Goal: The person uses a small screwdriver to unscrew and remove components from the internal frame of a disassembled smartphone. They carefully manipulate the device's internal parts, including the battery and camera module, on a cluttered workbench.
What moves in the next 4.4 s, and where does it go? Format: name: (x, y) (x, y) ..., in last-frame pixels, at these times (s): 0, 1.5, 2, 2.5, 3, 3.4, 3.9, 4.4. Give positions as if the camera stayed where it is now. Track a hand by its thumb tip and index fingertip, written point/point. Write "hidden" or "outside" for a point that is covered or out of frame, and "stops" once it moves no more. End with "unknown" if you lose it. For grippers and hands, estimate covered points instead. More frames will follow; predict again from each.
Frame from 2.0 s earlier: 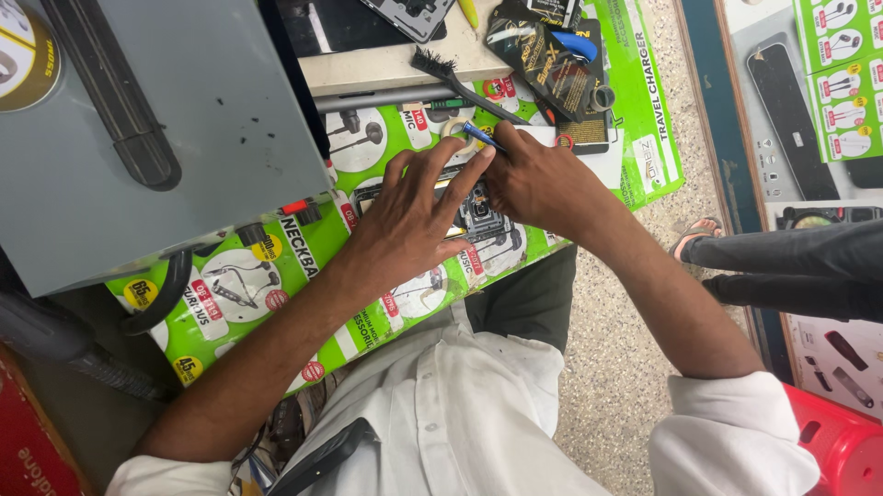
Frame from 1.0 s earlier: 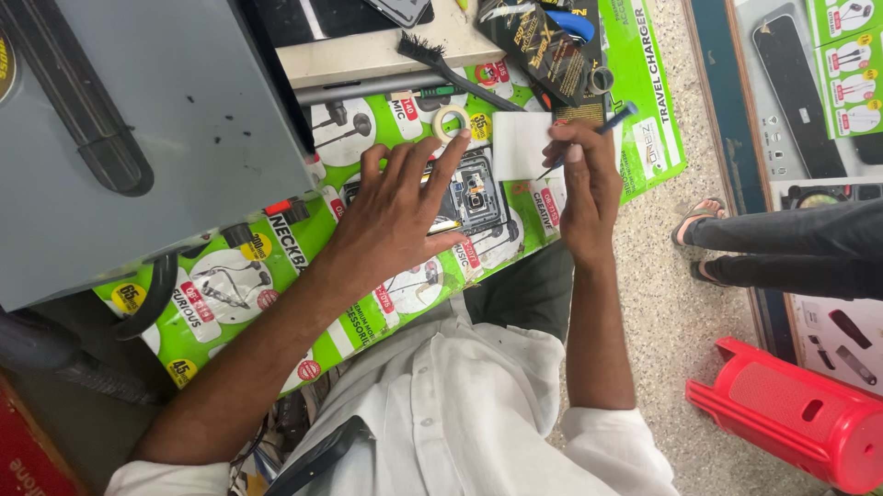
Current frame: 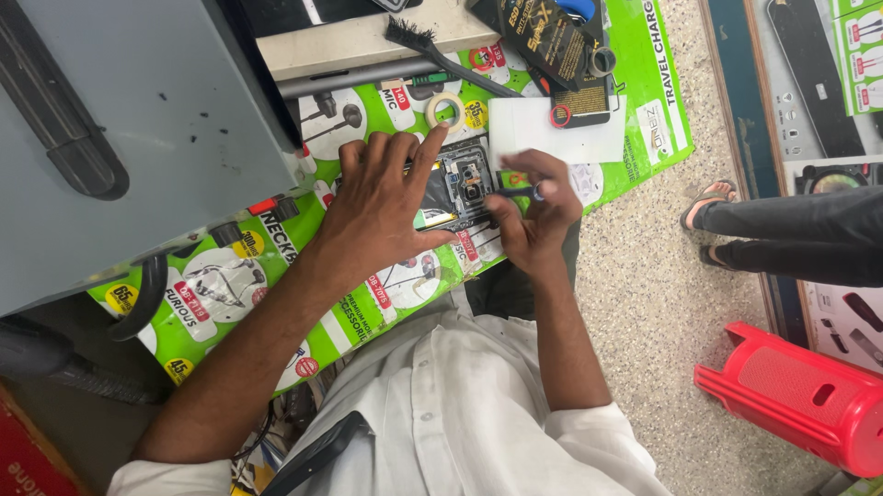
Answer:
left hand: (452, 251)/(438, 128) (447, 247)/(435, 148) stops
right hand: (489, 197)/(541, 183) (525, 200)/(556, 179) (527, 208)/(557, 196) (521, 207)/(550, 195) (518, 197)/(554, 177) (501, 197)/(559, 184) (501, 207)/(557, 189) (504, 210)/(550, 195)

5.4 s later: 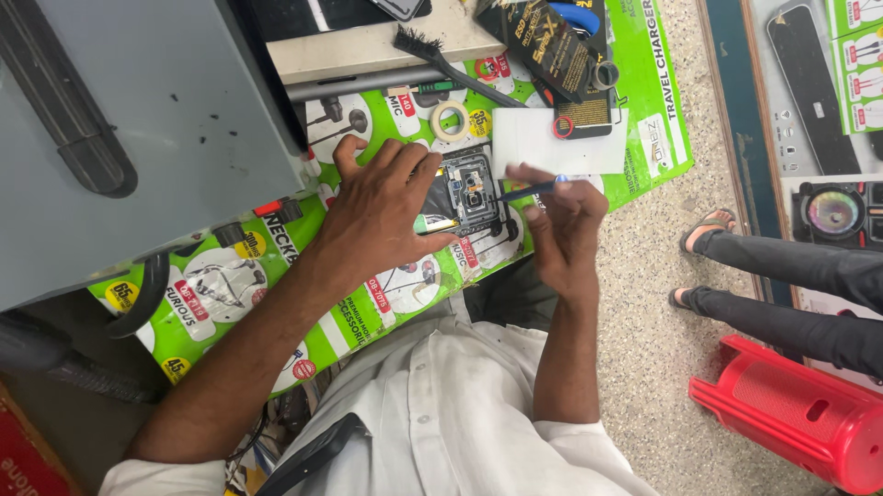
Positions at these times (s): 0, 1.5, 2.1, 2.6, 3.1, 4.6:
small blue screwdriver: (531, 190) (527, 219) (536, 217) (519, 227) (513, 228) (520, 214)
right hand: (528, 208)/(559, 190) (510, 219)/(563, 218) (513, 219)/(565, 219) (500, 238)/(542, 238) (511, 234)/(530, 236) (511, 227)/(543, 218)

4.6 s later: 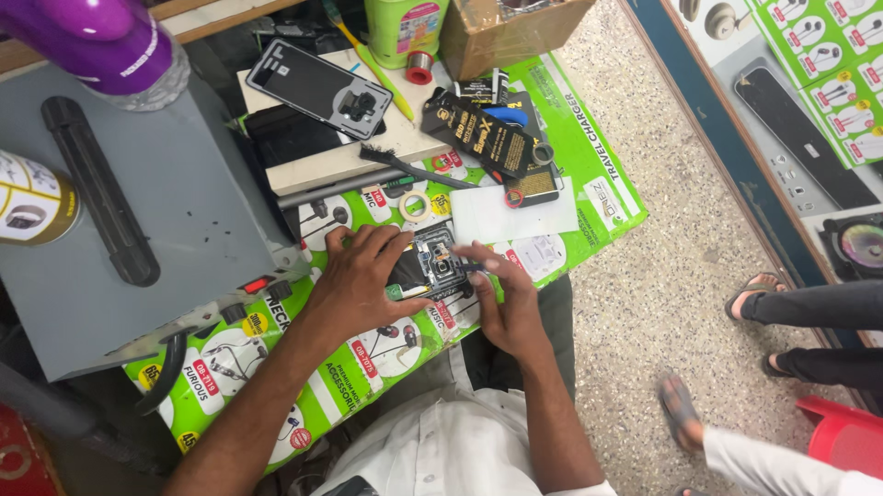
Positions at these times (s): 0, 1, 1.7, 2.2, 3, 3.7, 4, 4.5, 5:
small blue screwdriver: (475, 266) (466, 268) (469, 262) (474, 263) (486, 248) (504, 247) (506, 240) (469, 252) (451, 283)
left hand: (426, 310)/(407, 235) (426, 317)/(409, 216) (426, 319)/(414, 224) (429, 315)/(412, 233) (429, 302)/(413, 222) (432, 303)/(410, 230) stops
right hand: (475, 280)/(487, 266) (457, 267)/(473, 253) (472, 275)/(483, 253) (477, 269)/(490, 246) (484, 257)/(507, 237) (492, 255)/(532, 235) (485, 250)/(539, 224) (456, 266)/(487, 235) (435, 287)/(456, 285)

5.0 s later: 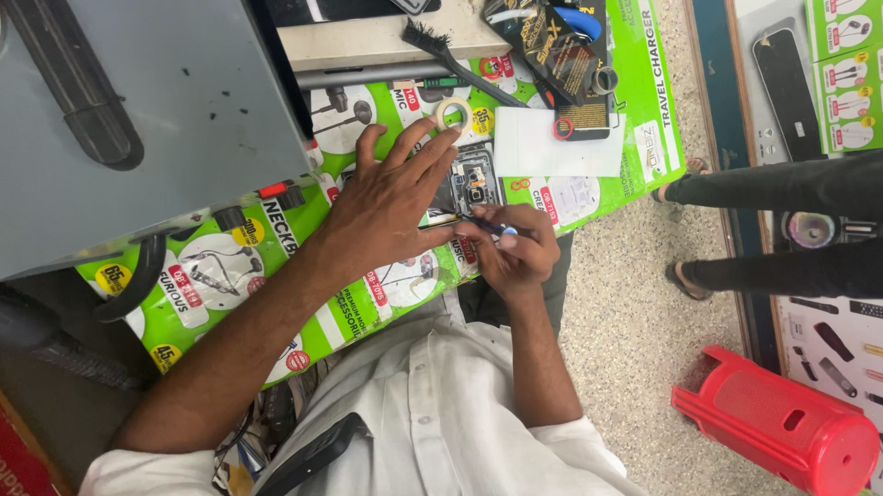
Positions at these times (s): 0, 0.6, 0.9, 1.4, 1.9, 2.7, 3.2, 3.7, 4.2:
small blue screwdriver: (491, 227) (496, 218) (496, 215) (507, 225) (500, 231) (501, 231) (501, 225) (505, 231) (509, 222)
right hand: (465, 227)/(504, 233) (493, 228)/(522, 221) (492, 223)/(524, 209) (498, 229)/(533, 222) (477, 236)/(527, 233) (485, 241)/(527, 235) (496, 241)/(532, 233) (489, 238)/(543, 233) (504, 228)/(538, 220)

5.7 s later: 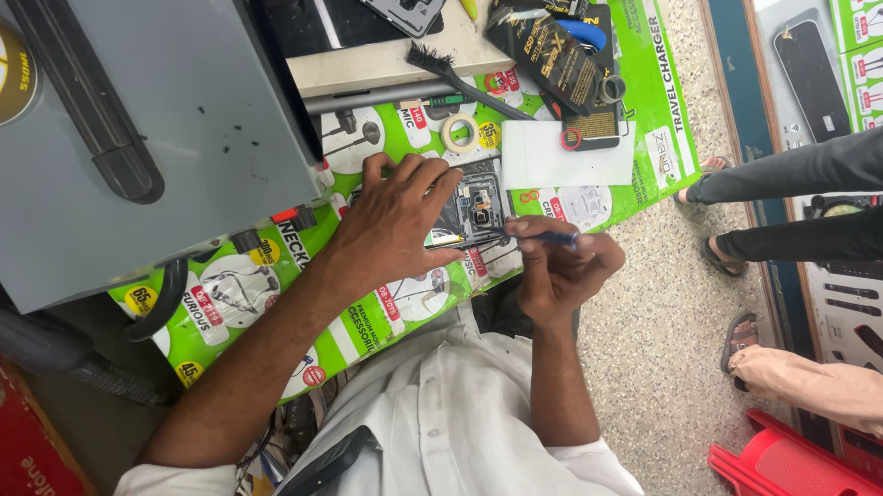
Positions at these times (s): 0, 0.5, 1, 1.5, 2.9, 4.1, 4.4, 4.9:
small blue screwdriver: (546, 237) (524, 229) (522, 227) (526, 228) (562, 213) (519, 232) (515, 243) (515, 226)
left hand: (456, 266)/(453, 175) (457, 261)/(462, 163) (454, 262)/(462, 172) (454, 263)/(462, 175) (232, 132)/(220, 114) (422, 264)/(430, 187) stops
right hand: (529, 238)/(578, 236) (513, 235)/(550, 224) (510, 234)/(549, 219) (512, 235)/(554, 222) (550, 216)/(608, 207) (490, 239)/(543, 229) (504, 255)/(541, 245) (516, 239)/(542, 215)

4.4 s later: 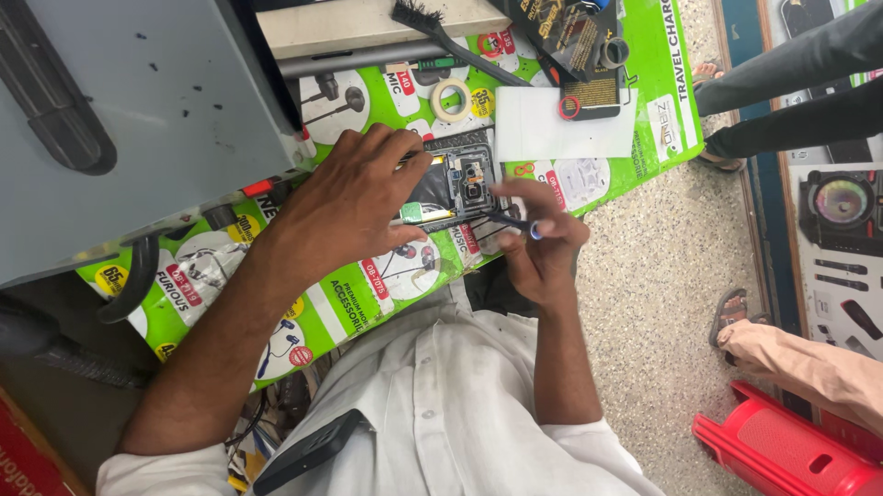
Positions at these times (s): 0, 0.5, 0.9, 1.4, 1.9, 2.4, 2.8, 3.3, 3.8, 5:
small blue screwdriver: (513, 222) (514, 203) (521, 215) (521, 217) (515, 218) (521, 231) (534, 218) (565, 204) (545, 206) (565, 176)
left hand: (415, 244)/(425, 162) (417, 244)/(424, 164) (419, 248)/(425, 164) (421, 248)/(429, 161) (420, 248)/(429, 161) (439, 250)/(463, 175) (428, 246)/(441, 166) (445, 233)/(453, 180) (442, 237)/(451, 179) (181, 149)/(195, 103)
right hand: (502, 235)/(540, 225) (515, 217)/(543, 192) (504, 216)/(553, 204) (498, 217)/(555, 211) (497, 218)/(537, 211) (515, 237)/(566, 228) (525, 224)/(563, 208) (544, 208)/(605, 187) (529, 216)/(576, 196) (546, 186)/(604, 159)

